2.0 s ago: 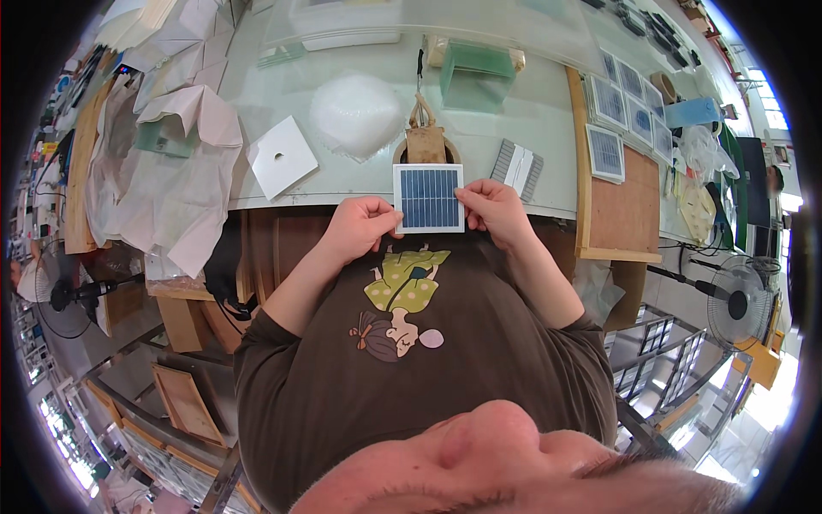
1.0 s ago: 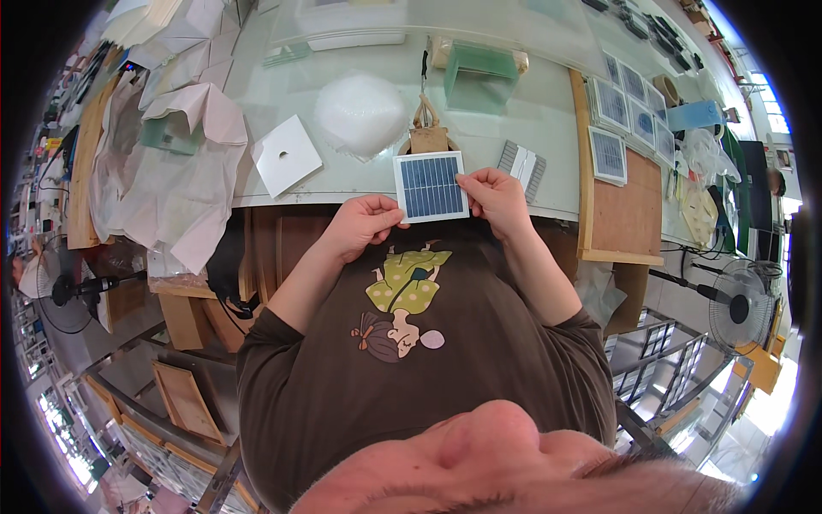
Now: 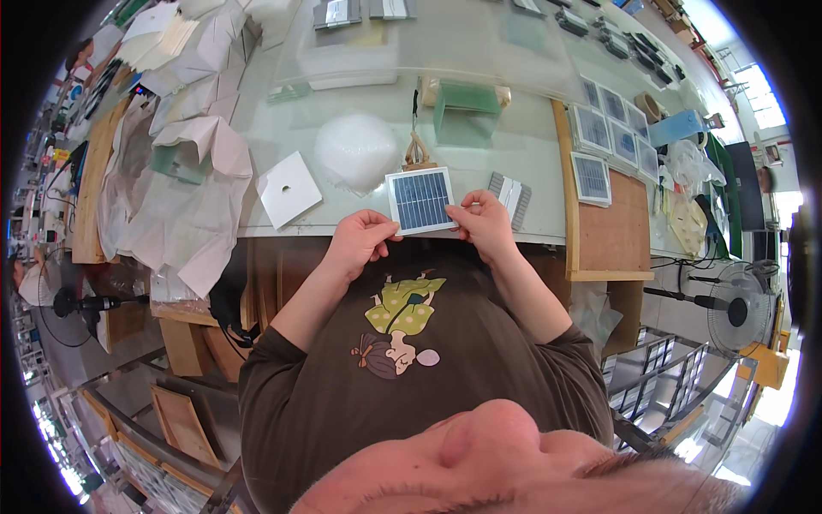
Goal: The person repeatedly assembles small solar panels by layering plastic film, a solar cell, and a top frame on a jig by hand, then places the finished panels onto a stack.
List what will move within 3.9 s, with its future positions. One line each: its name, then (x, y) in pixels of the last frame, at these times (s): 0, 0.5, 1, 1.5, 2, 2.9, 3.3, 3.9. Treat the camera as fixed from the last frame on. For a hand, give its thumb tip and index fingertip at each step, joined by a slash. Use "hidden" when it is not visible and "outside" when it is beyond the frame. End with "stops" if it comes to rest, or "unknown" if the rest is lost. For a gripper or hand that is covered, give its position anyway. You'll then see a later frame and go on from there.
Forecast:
small blue solar panel with white border: (421, 202) (469, 204) (594, 182) (588, 168) (593, 178) stops
clear square glass sheet: hidden hidden hidden hidden hidden hidden (446, 195) (417, 203)
left hand: (395, 227)/(391, 232) (303, 429)/(394, 339) outside outside (496, 455)/(527, 429) (313, 353)/(313, 346) (333, 348)/(337, 338) (346, 180)/(341, 178)
right hand: (448, 207)/(460, 204) (496, 216)/(495, 212) (615, 190)/(610, 189) (566, 178)/(608, 161) (488, 147)/(503, 111) (497, 92)/(495, 91) (477, 181)/(471, 175) (440, 222)/(447, 199)

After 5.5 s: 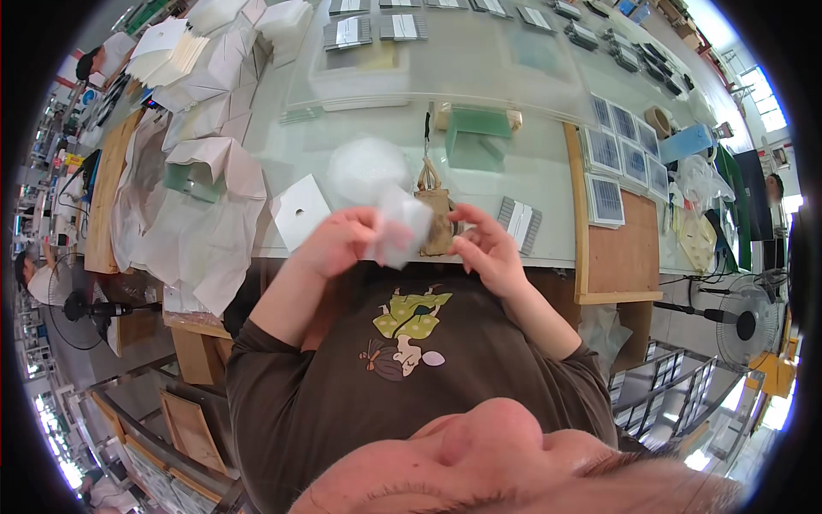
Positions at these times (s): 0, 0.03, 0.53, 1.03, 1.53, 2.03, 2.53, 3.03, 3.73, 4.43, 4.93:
translucent plastic film sheet: (401, 226) (408, 239) (430, 234) (432, 224) stops
left hand: (365, 226)/(384, 223) (374, 234)/(392, 234) (411, 224)/(411, 212) (419, 214)/(404, 191) (418, 217)/(404, 191) (426, 279)/(431, 245) (407, 419)/(460, 419) (400, 424)/(452, 429) (375, 249)/(372, 250) (383, 249)/(381, 246) (381, 251)/(380, 248)
right hand: (460, 236)/(461, 213) (456, 239)/(455, 216) (451, 237)/(458, 219) (451, 237)/(465, 221) (451, 237)/(464, 219) (502, 225)/(520, 204) (516, 228)/(536, 210) (517, 229)/(540, 213) (503, 227)/(528, 212) (517, 228)/(537, 222) (529, 224)/(540, 218)

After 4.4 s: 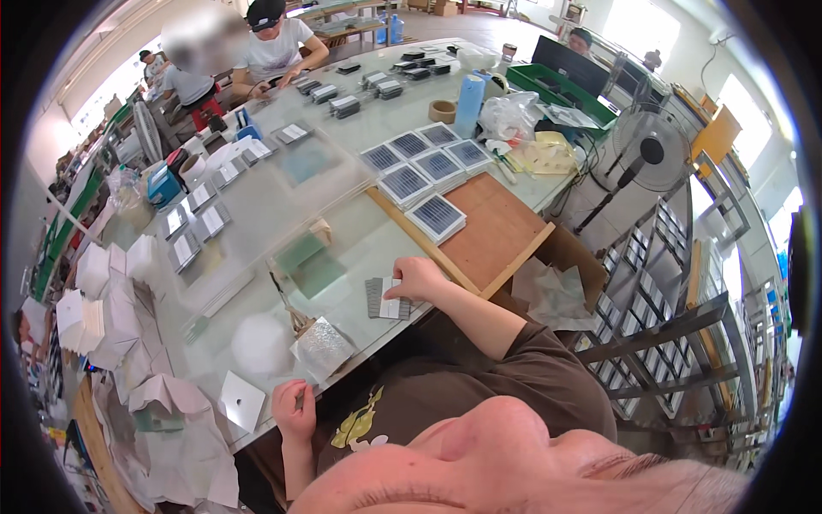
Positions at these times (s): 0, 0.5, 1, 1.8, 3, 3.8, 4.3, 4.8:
solar cell with gray back and blue face: (389, 297) (398, 294) (398, 292) (390, 287) (327, 345) stops
right hand: (391, 298)/(404, 279) (397, 287)/(403, 275) (399, 285)/(402, 274) (393, 278)/(394, 268) (319, 332)/(316, 325) (322, 329)/(318, 321) (338, 311)/(331, 312) (339, 313)/(329, 313)

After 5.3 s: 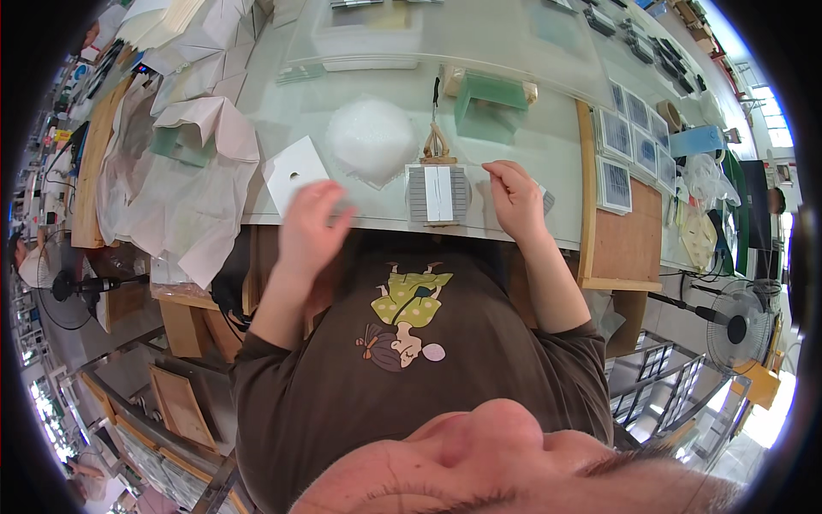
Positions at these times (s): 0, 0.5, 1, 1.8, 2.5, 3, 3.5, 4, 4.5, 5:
white square backing sheet with hole: (295, 173) (297, 174) (431, 187) (438, 192) (437, 192) hidden hidden hidden hidden hidden
left hand: (349, 214)/(343, 197) (284, 205)/(277, 192) (417, 228)/(419, 211) (418, 204)/(401, 213) (403, 219)/(414, 201) (427, 166)/(415, 153) (399, 204)/(400, 212) (406, 218)/(412, 224) stops
right hand: (495, 177)/(487, 168) (504, 181)/(496, 174) (466, 199)/(456, 186) (458, 207)/(469, 183) (473, 227)/(465, 207) (466, 210)/(478, 186) (476, 203)/(480, 185) (468, 202)/(477, 183) (467, 203)/(475, 190) (468, 201)/(476, 197)

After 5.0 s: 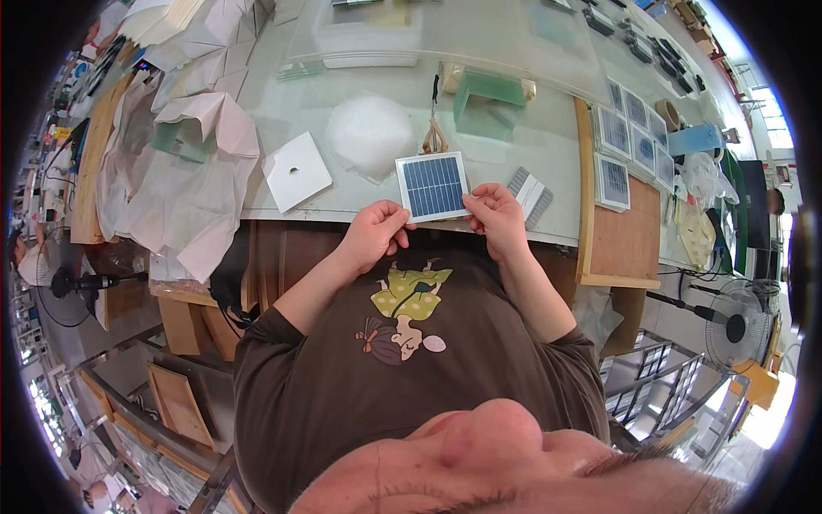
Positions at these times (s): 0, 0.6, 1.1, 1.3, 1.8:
solar cell with gray back and blue face: (433, 186) (434, 187) (513, 197) (612, 187) (618, 183)
left hand: (405, 212)/(407, 219) (407, 208)/(408, 220) (388, 204)/(388, 217) (369, 193)/(370, 200) (363, 155)/(361, 146)
right hand: (466, 197)/(474, 192) (464, 197)/(473, 193) (539, 210)/(538, 206) (627, 204)/(625, 203) (512, 129)/(525, 107)

